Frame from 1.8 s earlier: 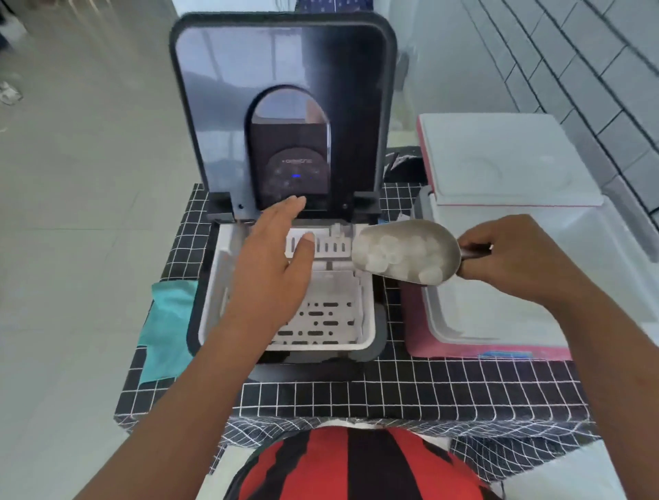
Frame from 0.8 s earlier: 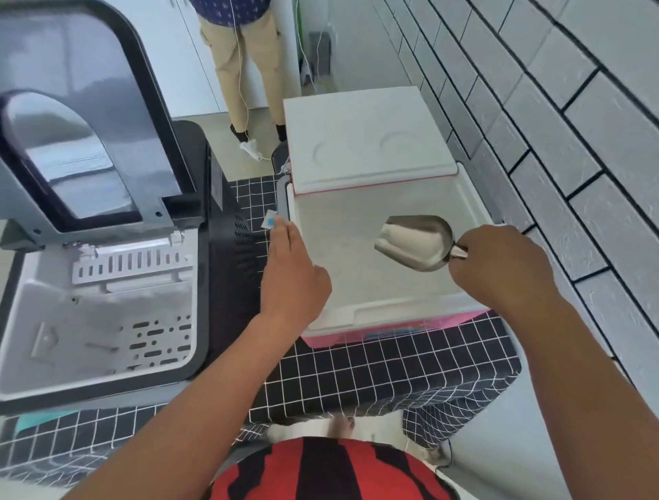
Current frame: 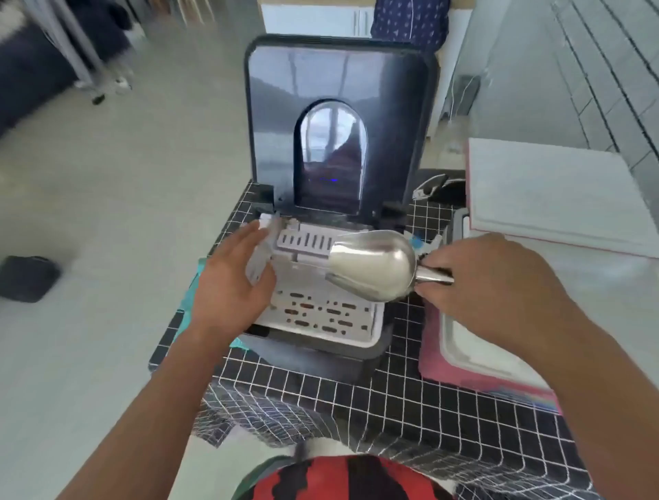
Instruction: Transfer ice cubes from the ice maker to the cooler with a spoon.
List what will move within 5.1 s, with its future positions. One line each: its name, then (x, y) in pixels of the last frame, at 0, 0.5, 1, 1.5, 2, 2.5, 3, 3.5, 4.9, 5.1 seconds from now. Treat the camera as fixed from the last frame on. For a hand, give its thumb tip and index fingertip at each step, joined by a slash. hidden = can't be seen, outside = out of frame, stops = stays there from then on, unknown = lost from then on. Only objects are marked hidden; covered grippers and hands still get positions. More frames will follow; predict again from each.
metal ice scoop: (377, 265) (321, 293) (306, 290) (280, 302) (300, 307) (280, 305) (312, 287) (289, 293) (293, 273) (297, 261)
few ice cubes: hidden hidden hidden hidden hidden hidden hidden hidden (279, 276) (286, 262)
left hand: (271, 262)/(266, 230) (253, 278)/(245, 220) (255, 277)/(245, 218) (253, 274)/(246, 220) (255, 271)/(246, 219) (254, 272)/(246, 220) (254, 270)/(245, 220) (252, 269)/(246, 221) (241, 255)/(247, 224) (241, 255)/(247, 225)
right hand: (414, 275)/(427, 285) (358, 300)/(363, 304) (338, 305)/(345, 301) (326, 295)/(302, 292) (343, 295)/(327, 301) (321, 299)/(301, 297) (356, 301)/(357, 299) (320, 306)/(328, 305) (331, 290)/(337, 278) (335, 280)/(339, 266)

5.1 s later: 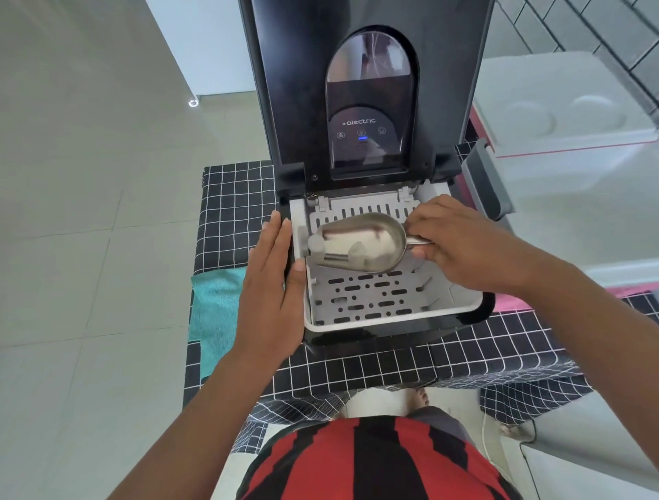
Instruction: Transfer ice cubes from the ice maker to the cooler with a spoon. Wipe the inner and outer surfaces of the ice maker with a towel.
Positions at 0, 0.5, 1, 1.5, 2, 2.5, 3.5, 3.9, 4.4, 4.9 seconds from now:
metal ice scoop: (364, 243) (464, 222) outside outside outside outside (592, 254) (608, 266) stops
few ice cubes: (340, 248) (442, 233) (633, 231) hidden hidden hidden hidden hidden hidden hidden
left hand: (297, 257)/(286, 219) (331, 245)/(322, 205) (551, 215)/(538, 173) (523, 233)/(507, 181) (524, 231)/(506, 182) (529, 231)/(511, 184) (524, 230)/(505, 187) (535, 222)/(511, 182) (447, 208)/(449, 166) (127, 310)/(129, 280)
right hand: (410, 251)/(402, 235) (478, 241)/(470, 229) outside outside/(650, 209) (646, 227)/(628, 212) (629, 221)/(621, 212) (561, 265)/(541, 256) (558, 231)/(544, 217) (533, 197)/(528, 170) (248, 262)/(224, 230)

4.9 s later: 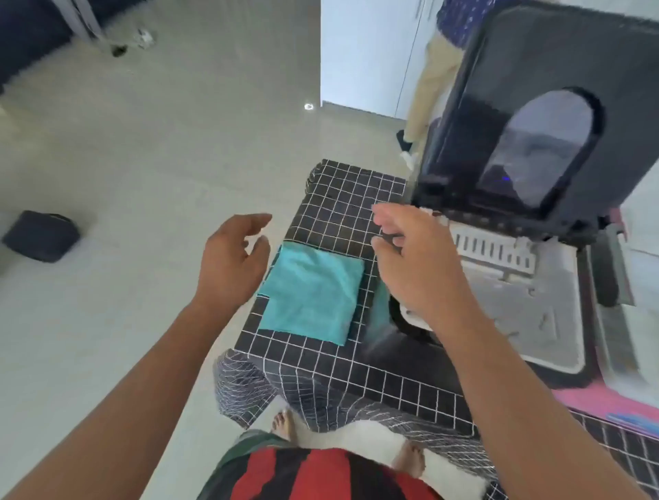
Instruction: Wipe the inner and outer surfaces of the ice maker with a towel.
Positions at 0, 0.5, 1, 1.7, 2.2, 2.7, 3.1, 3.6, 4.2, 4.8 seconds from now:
teal towel: (313, 292) (304, 292) (307, 296) (291, 217) (460, 305) (574, 368) (563, 369) (553, 384) (563, 396) (578, 317)
left hand: (260, 238)/(268, 217) (297, 269)/(289, 240) (298, 269)/(294, 263) (277, 187)/(289, 181) (449, 245)/(453, 242) (565, 324)/(558, 328) (533, 342)/(515, 313) (520, 366)/(519, 337) (539, 376)/(542, 343) (533, 375)/(539, 348)
right hand: (378, 238)/(370, 205) (328, 277)/(342, 254) (336, 273)/(338, 269) (323, 176)/(330, 164) (545, 258)/(555, 237) (655, 327)/(644, 305) (585, 349)/(591, 316) (567, 383)/(574, 367) (597, 382)/(597, 361) (593, 291)/(571, 265)

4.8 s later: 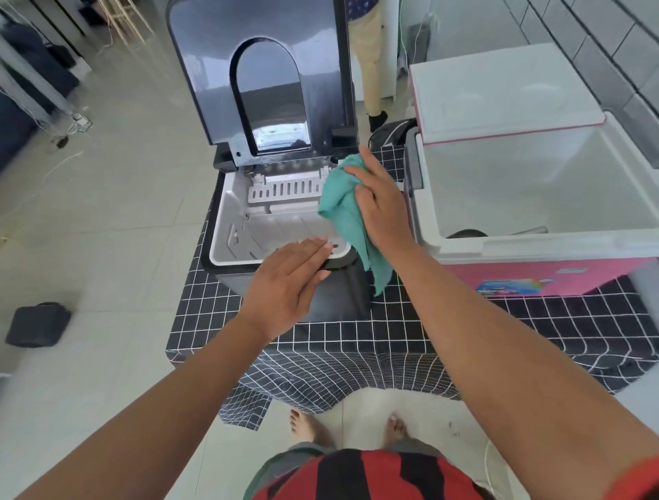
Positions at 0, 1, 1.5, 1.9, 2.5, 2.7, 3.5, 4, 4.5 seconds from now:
teal towel: (350, 211) (350, 206) (350, 236) (351, 236) (348, 237) (348, 274) (343, 276) (296, 288) (273, 292)
left hand: (320, 268)/(325, 246) (322, 271)/(325, 255) (321, 270)/(325, 255) (321, 270)/(325, 256) (321, 269)/(326, 254) (319, 266)/(324, 253) (289, 273)/(296, 255) (242, 278)/(243, 261) (235, 275)/(242, 267)
right hand: (360, 187)/(343, 173) (357, 183)/(339, 171) (357, 221)/(339, 207) (357, 224)/(339, 211) (355, 225)/(341, 213) (351, 258)/(340, 240) (340, 274)/(343, 241) (313, 276)/(304, 252) (303, 274)/(287, 252)

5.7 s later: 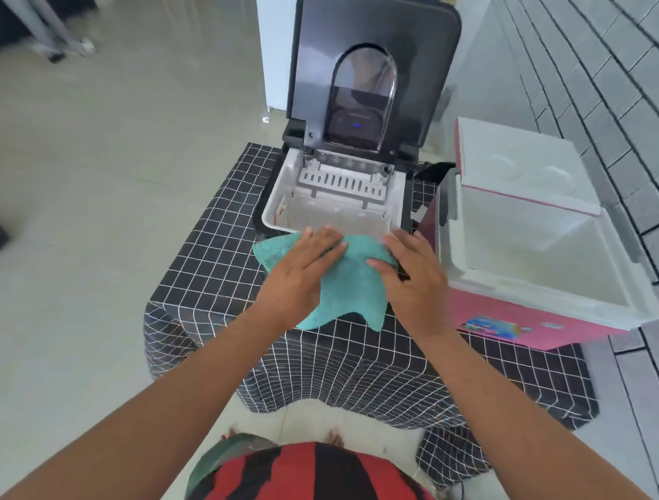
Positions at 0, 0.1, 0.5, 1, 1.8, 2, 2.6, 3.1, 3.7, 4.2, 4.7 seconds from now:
teal towel: (338, 278) (334, 277) (290, 260) (280, 256) (266, 239) (255, 204) (262, 189) (249, 229) (271, 255) (342, 273) (378, 277)
left hand: (311, 263)/(336, 241) (343, 276)/(347, 245) (287, 240)/(290, 225) (300, 238)/(295, 220) (273, 229)/(286, 219) (275, 177)/(285, 175) (270, 164)/(294, 169) (261, 207)/(283, 203) (296, 242)/(298, 228) (327, 259)/(344, 239) (373, 264)/(374, 254)
right hand: (376, 257)/(386, 237) (381, 256)/(383, 242) (376, 265)/(369, 240) (363, 261)/(353, 237) (300, 238)/(300, 222) (289, 236)/(295, 218) (283, 233)/(286, 214) (291, 242)/(298, 222) (360, 259)/(362, 234) (367, 264)/(367, 244) (410, 273)/(416, 249)

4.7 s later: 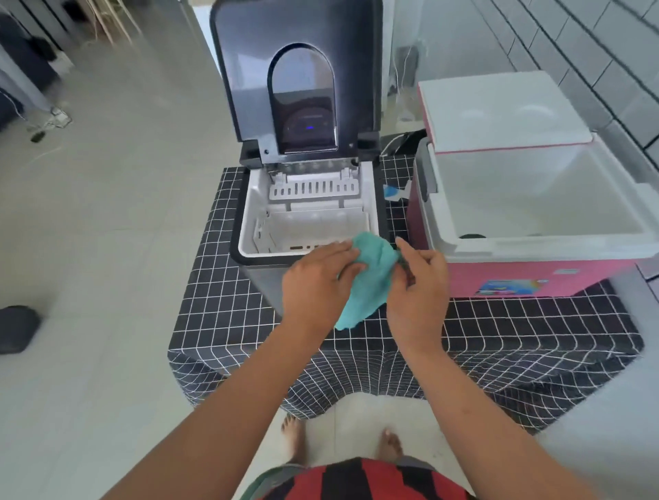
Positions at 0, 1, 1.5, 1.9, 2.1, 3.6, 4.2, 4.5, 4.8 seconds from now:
teal towel: (367, 276) (393, 250) (397, 243) (398, 230) (396, 223) (332, 275) (272, 272) (170, 240) (129, 179)
left hand: (358, 265)/(357, 255) (339, 267)/(345, 255) (338, 265)/(343, 257) (334, 264)/(343, 256) (332, 265)/(342, 257) (293, 250)/(298, 244) (257, 222)/(262, 223) (168, 174)/(181, 172) (130, 115)/(141, 103)
right hand: (399, 263)/(397, 238) (381, 222)/(374, 199) (396, 208)/(380, 206) (377, 201)/(366, 189) (378, 195)/(368, 182) (342, 246)/(336, 238) (283, 215)/(281, 215) (266, 126)/(265, 104) (254, 51)/outside

